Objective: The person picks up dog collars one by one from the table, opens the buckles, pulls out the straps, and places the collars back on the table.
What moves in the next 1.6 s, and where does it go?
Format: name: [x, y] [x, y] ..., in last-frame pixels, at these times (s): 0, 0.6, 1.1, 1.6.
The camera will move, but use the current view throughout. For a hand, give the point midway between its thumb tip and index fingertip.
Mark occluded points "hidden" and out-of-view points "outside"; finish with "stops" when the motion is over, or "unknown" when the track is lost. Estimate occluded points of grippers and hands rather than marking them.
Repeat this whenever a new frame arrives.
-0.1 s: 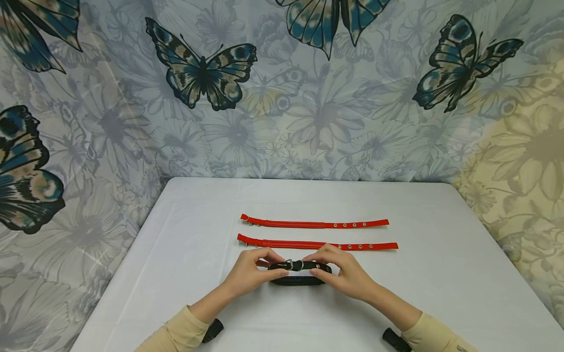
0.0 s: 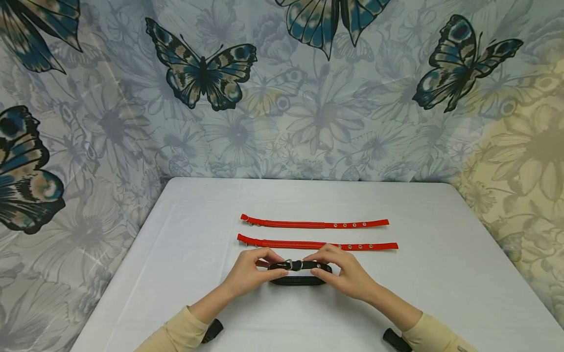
left hand: [292, 270] [287, 266] [277, 264] [269, 263]
right hand: [317, 268] [325, 266] [339, 262] [371, 260]

